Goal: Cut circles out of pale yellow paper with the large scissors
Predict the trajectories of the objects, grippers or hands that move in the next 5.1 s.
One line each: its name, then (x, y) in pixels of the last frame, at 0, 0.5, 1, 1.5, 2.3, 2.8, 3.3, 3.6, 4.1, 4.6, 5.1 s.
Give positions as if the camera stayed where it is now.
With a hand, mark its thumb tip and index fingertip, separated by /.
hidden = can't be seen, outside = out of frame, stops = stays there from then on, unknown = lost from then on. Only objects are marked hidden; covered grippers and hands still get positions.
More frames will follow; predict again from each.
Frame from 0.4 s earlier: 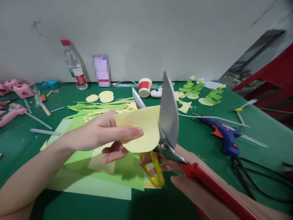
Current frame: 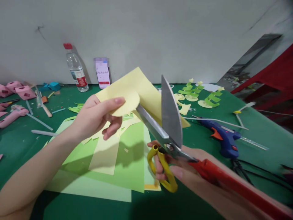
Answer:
large scissors with red and yellow handles: (170, 145) (180, 136) (173, 130) (185, 118) (167, 142) (159, 153) (160, 153) (163, 152) (164, 151) (166, 152) (167, 153)
pale yellow paper sheet: (136, 95) (141, 155) (142, 146) (146, 125) (121, 95) (131, 104) (144, 125) (145, 129) stops
left hand: (129, 102)/(115, 127) (142, 153)/(115, 169) (148, 147)/(124, 157) (148, 136)/(149, 147) (121, 93)/(118, 114) (131, 112)/(127, 136) (150, 135)/(145, 158) (153, 139)/(147, 165) (154, 140)/(150, 166) (153, 140)/(154, 166) (152, 137)/(147, 165)

